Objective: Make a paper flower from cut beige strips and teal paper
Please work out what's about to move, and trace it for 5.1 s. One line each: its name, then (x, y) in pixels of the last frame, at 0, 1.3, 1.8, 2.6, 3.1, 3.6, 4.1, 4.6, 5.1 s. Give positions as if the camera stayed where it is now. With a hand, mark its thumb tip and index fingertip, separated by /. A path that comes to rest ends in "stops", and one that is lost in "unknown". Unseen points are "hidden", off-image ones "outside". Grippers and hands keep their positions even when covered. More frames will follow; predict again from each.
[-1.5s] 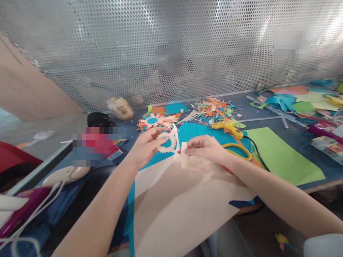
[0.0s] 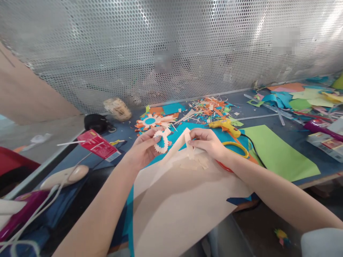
beige paper flower with teal center: (161, 142) (165, 135) (178, 142) (177, 146) (180, 146) stops
small beige paper rectangle: (177, 145) (182, 132) stops
beige paper strip: (189, 145) (193, 127) (196, 126) (191, 131) (190, 134) (190, 135) (192, 132) (192, 134) (192, 135)
left hand: (162, 138)/(163, 130) (172, 139)/(162, 137) (175, 139)/(171, 138) (176, 147)/(176, 145) (175, 148)/(176, 147) (175, 148)/(175, 146) (178, 146)/(174, 144) stops
right hand: (189, 143)/(193, 145) (191, 131)/(195, 130) (191, 129)/(196, 131) (189, 134)/(191, 134) (188, 137)/(191, 137) (187, 137)/(189, 137) (188, 137)/(189, 138) (187, 138)/(188, 138) (186, 141)/(187, 139)

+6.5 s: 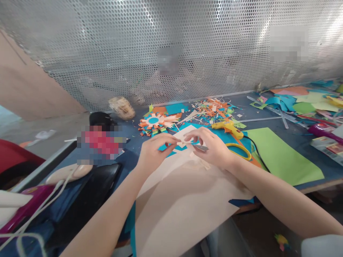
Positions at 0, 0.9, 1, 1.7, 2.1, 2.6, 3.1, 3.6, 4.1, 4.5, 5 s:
beige paper flower with teal center: (179, 143) (168, 138) (168, 137) (170, 132) (169, 131) (170, 131) (174, 134) (176, 138) (180, 137) (179, 137) (181, 140)
yellow hot glue gun: (229, 128) (226, 125) (225, 124) (198, 117) (197, 117) (199, 116) (216, 122) (223, 129) stops
beige paper strip: (188, 143) hidden hidden (180, 142) (178, 141) (179, 140) (182, 143) stops
left hand: (177, 144)/(178, 145) (172, 139)/(172, 139) (173, 139)/(173, 139) (169, 136)/(171, 139) (168, 135)/(169, 137) (166, 134)/(168, 136) (170, 138)/(171, 140) (176, 139)/(175, 138) (175, 140)/(176, 140) (171, 140)/(173, 139) (174, 142)/(177, 141)
right hand: (191, 146)/(186, 140) (224, 129)/(233, 128) (224, 127)/(232, 127) (203, 130)/(206, 118) (203, 129)/(205, 119) (205, 128)/(208, 118) (216, 126)/(220, 125) (199, 145)/(191, 148) (198, 141)/(182, 132) (194, 144)/(185, 136) (193, 144)/(187, 139)

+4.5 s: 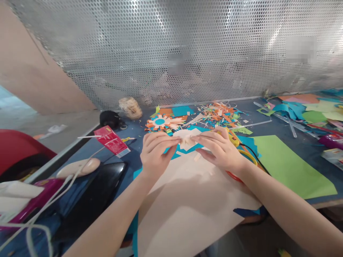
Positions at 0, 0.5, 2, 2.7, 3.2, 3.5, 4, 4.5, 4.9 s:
beige paper flower with teal center: (185, 141) (187, 144) (195, 151) (195, 151) (194, 150) (189, 149) (185, 144) (178, 136) (179, 137)
beige paper strip: (188, 143) (188, 146) (195, 142) (196, 141) (196, 140) hidden hidden hidden hidden
left hand: (177, 143)/(179, 142) (180, 145)/(183, 144) (192, 149)/(189, 148) (191, 148)/(188, 147) (191, 148)/(187, 147) (188, 144)/(183, 142) (183, 142)/(177, 138) (175, 136)/(169, 134) (176, 137)/(170, 134)
right hand: (200, 148)/(192, 141) (199, 148)/(194, 143) (198, 141)/(195, 143) (200, 139)/(196, 141) (201, 138)/(198, 140) (212, 133)/(208, 136) (206, 148)/(206, 149) (194, 165)/(182, 161) (192, 169)/(187, 169)

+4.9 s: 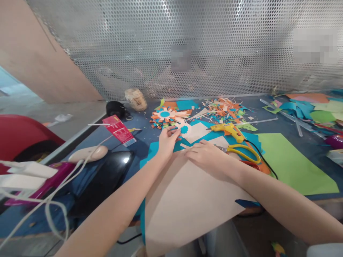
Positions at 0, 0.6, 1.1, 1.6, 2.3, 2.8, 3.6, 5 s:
beige paper flower with teal center: (184, 130) (184, 130) (185, 129) (183, 129) (183, 151) (174, 191) (178, 190) (185, 168)
beige paper strip: hidden hidden hidden hidden hidden hidden (248, 216) (197, 162)
left hand: (181, 130)/(175, 127) (181, 129)/(175, 127) (181, 129)/(176, 127) (180, 129)/(175, 127) (185, 144)/(183, 139) (175, 185)/(195, 167) (179, 182)/(191, 169) (186, 161)/(184, 152)
right hand: (196, 161)/(191, 161) (191, 159)/(189, 159) (193, 160)/(187, 158) (193, 152)/(188, 151) (221, 156)/(218, 162) (204, 168)/(215, 164) (247, 211)/(231, 214) (200, 175)/(195, 176)

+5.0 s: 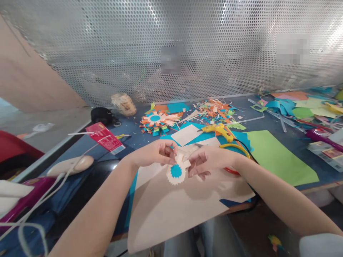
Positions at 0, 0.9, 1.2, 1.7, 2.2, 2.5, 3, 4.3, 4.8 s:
beige paper flower with teal center: (176, 171) (180, 163) (179, 159) (175, 138) (164, 129) (168, 127) (187, 136) (190, 138) (190, 138)
beige paper strip: (188, 164) (190, 156) (190, 158) (215, 206) (206, 175) (201, 161) (196, 142) (195, 147) (193, 147)
left hand: (177, 164)/(175, 155) (179, 156)/(174, 151) (178, 153)/(174, 148) (172, 136)/(168, 130) (160, 128)/(156, 126) (165, 129)/(162, 127) (178, 145)/(184, 143) (181, 149)/(188, 148) (182, 150)/(189, 149)
right hand: (190, 177)/(186, 178) (192, 160)/(192, 168) (193, 161)/(193, 172) (215, 208)/(212, 212) unknown

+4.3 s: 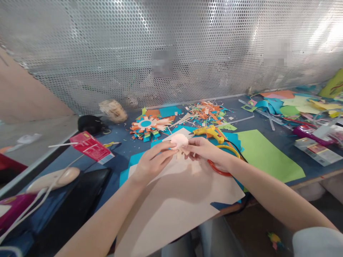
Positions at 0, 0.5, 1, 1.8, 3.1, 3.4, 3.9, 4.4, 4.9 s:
beige paper flower with teal center: (180, 142) (179, 142) (180, 143) (158, 131) (173, 142) (172, 139) (168, 141) (172, 161) (169, 162)
left hand: (171, 154)/(177, 153) (172, 155)/(179, 153) (172, 153)/(178, 152) (154, 134)/(151, 133) (170, 141)/(168, 141) (169, 139)/(167, 138) (165, 139)/(164, 135) (170, 156)/(174, 140) (168, 156)/(176, 146)
right hand: (180, 147)/(186, 154) (185, 145)/(189, 151) (188, 147)/(190, 152) (191, 141)/(190, 144) (201, 227)/(183, 202) (227, 239)/(217, 240) (194, 159)/(191, 160) (188, 155)/(187, 159) (188, 155)/(184, 156)

